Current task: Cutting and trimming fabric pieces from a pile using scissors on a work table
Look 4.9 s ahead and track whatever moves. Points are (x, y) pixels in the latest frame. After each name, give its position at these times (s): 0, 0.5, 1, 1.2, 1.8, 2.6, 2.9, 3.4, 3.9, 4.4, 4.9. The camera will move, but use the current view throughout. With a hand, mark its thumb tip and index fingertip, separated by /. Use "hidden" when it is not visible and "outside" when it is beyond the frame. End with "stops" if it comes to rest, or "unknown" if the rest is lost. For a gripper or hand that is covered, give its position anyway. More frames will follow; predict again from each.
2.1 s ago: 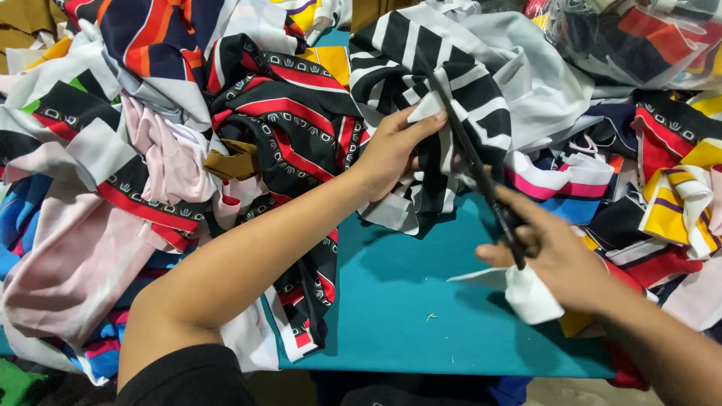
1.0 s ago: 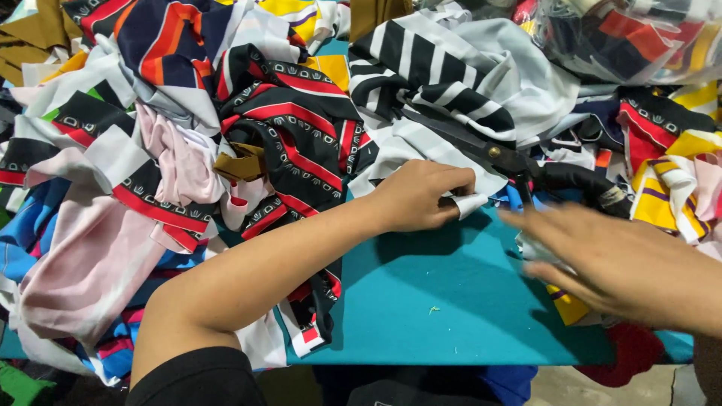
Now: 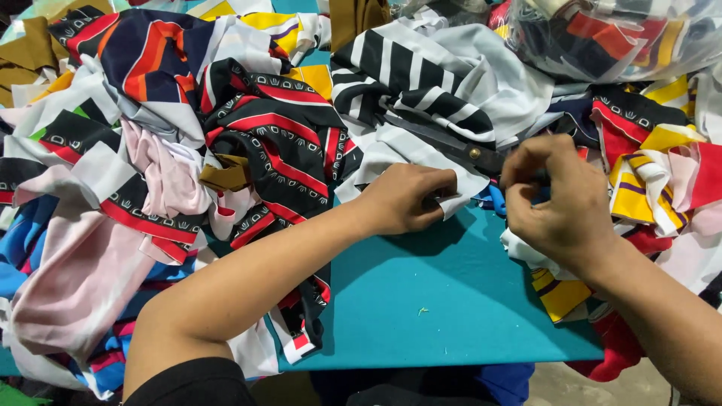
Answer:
black fabric strip with white edges: (451, 201) (451, 202) (454, 202) (455, 201) (485, 233) (397, 162) (448, 213) (467, 197) (465, 232) (472, 215) (474, 221)
left hand: (444, 211)/(448, 198) (442, 211)/(454, 194) (444, 213)/(452, 194) (444, 209)/(452, 192) (479, 214)/(486, 219) (310, 70)/(291, 84) (362, 153)/(378, 128) (450, 170)/(440, 177) (442, 196)/(460, 193) (476, 232)/(435, 191) (453, 188)/(486, 172)
right hand: (517, 180)/(518, 160) (488, 182)/(489, 154) (510, 191)/(483, 178) (481, 191)/(479, 219) (476, 248)/(464, 185) (475, 232)/(473, 235) (485, 219)/(453, 213) (492, 245)/(457, 228) (480, 247)/(461, 247) (495, 220)/(458, 189) (474, 233)/(464, 155)

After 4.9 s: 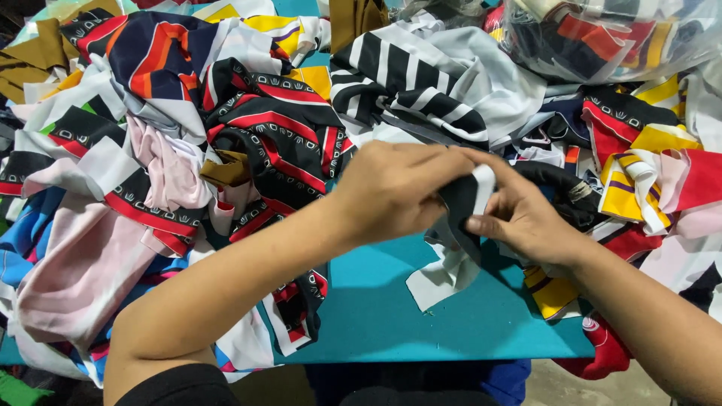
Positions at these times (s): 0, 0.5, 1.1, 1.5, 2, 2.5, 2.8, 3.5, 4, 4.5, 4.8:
black fabric strip with white edges: (463, 214) (424, 159) (431, 223) (438, 219) (432, 214) (436, 241) (439, 247) (439, 237) (439, 237) (444, 226) (432, 209)
left hand: (442, 182)/(473, 166) (372, 111)/(383, 105) (432, 245)/(432, 184) (434, 219)/(425, 213) (424, 221)/(400, 222) (425, 238)/(406, 235) (423, 237)/(419, 233) (425, 229)/(391, 221) (425, 227)/(397, 224) (426, 212)/(429, 216) (420, 199)/(408, 208)
right hand: (463, 227)/(455, 152) (465, 230)/(461, 239) (445, 236)/(448, 254) (447, 231)/(455, 242) (443, 220)/(467, 226) (441, 252)/(432, 212) (483, 240)/(504, 177) (496, 218)/(459, 202) (490, 275)/(470, 245) (515, 218)/(499, 209) (442, 208)/(436, 160)

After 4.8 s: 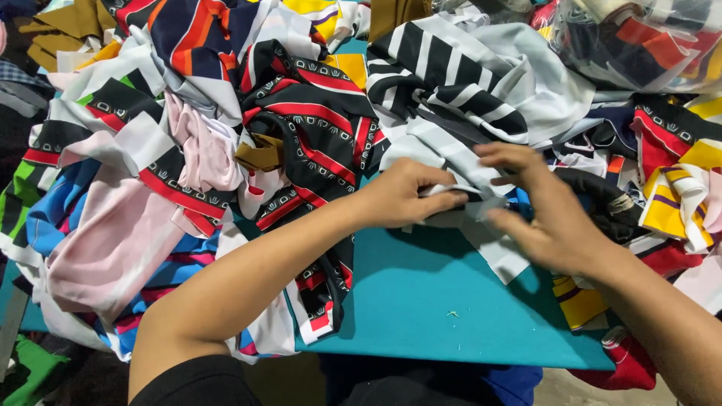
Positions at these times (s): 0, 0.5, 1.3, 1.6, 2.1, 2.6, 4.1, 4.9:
black fabric strip with white edges: (474, 212) (449, 201) (465, 204) (473, 212) (470, 207) (469, 207) (477, 159) (482, 174)
left hand: (463, 201)/(447, 209) (417, 185)/(391, 193) (447, 195)/(447, 185) (475, 212)/(474, 209) (466, 202)/(462, 200) (471, 211)/(465, 206) (385, 155)/(353, 160) (404, 191)/(386, 192)
right hand: (485, 211)/(483, 162) (493, 226)/(482, 214) (489, 208)/(482, 191) (494, 215)/(483, 178) (491, 210)/(486, 179) (481, 215)/(479, 192) (599, 126)/(621, 112) (574, 149)/(587, 137)

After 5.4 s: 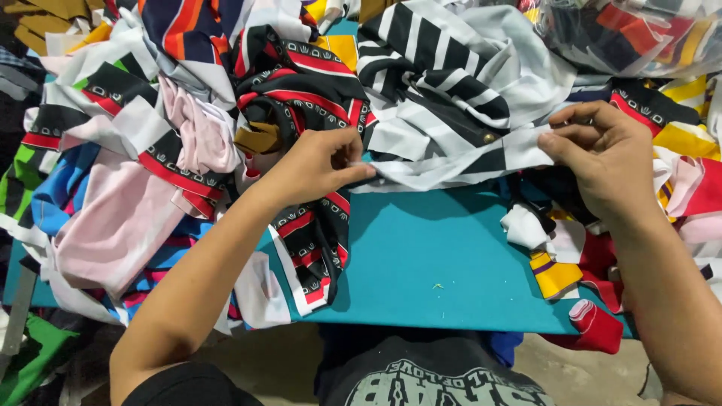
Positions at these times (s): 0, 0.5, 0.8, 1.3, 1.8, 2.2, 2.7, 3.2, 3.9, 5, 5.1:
black fabric strip with white edges: (457, 165) (480, 152) (484, 156) (488, 145) (479, 165) (482, 156) (413, 178) (395, 180) (418, 181) (437, 186) (439, 184)
left hand: (374, 173)/(355, 168) (384, 158)/(376, 166) (378, 166)/(359, 177) (381, 161)/(364, 160) (385, 174)/(388, 153) (381, 175)/(383, 166) (391, 174)/(396, 175) (392, 177)/(396, 167) (392, 179)/(397, 175) (413, 189)/(411, 189) (414, 183)/(418, 183)
right hand: (539, 141)/(550, 120) (585, 130)/(585, 123) (596, 130)/(595, 122) (608, 127)/(610, 123) (572, 120)/(569, 122) (586, 109)/(586, 98) (436, 157)/(422, 132) (409, 183)/(397, 160) (541, 198)/(543, 181) (461, 196)/(461, 188) (464, 189)/(464, 181)

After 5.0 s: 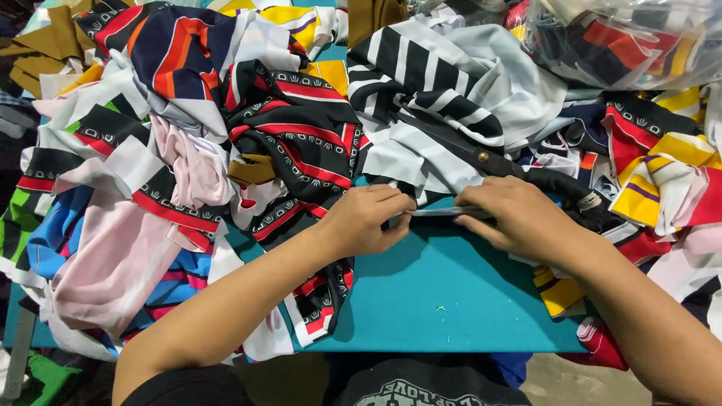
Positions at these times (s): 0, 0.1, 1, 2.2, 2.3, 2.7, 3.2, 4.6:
black fabric strip with white edges: (434, 211) (436, 208) (439, 200) (445, 206) (457, 207) (482, 213) (484, 205) (448, 210)
left hand: (410, 214)/(408, 215) (411, 209)/(414, 209) (412, 200)/(412, 200) (408, 204)/(405, 203) (412, 220)/(414, 214) (473, 225)/(488, 145) (483, 215)/(462, 230) (452, 175)/(463, 198)
right hand: (460, 219)/(460, 211) (463, 213)/(462, 204) (468, 211)/(456, 186) (480, 206)/(471, 202) (483, 205)/(476, 204) (480, 218)/(475, 217) (491, 212)/(484, 206) (463, 219)/(456, 217)

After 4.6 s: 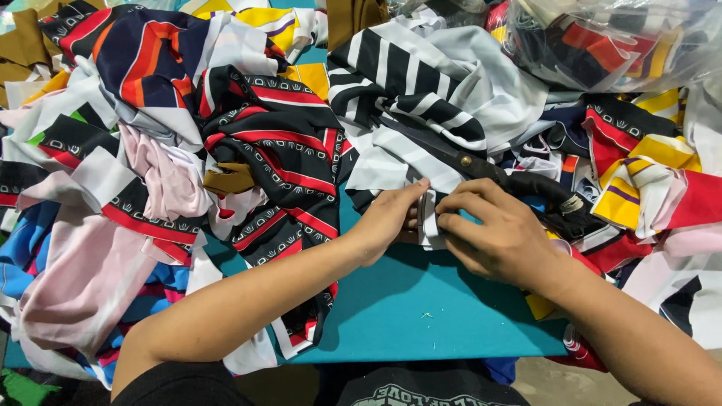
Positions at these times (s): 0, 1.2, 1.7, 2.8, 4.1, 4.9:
black fabric strip with white edges: (429, 217) (438, 225) (437, 224) (433, 211) (435, 217) (448, 200)
left hand: (431, 182)/(444, 204) (435, 229)/(450, 208) (436, 230)/(440, 214) (420, 197)/(430, 192) (440, 217)/(443, 212) (441, 204)/(436, 188)
right hand: (444, 226)/(436, 225) (451, 236)/(454, 224) (452, 238)/(453, 221) (434, 222)/(422, 232) (447, 196)/(425, 211) (453, 202)/(450, 186)

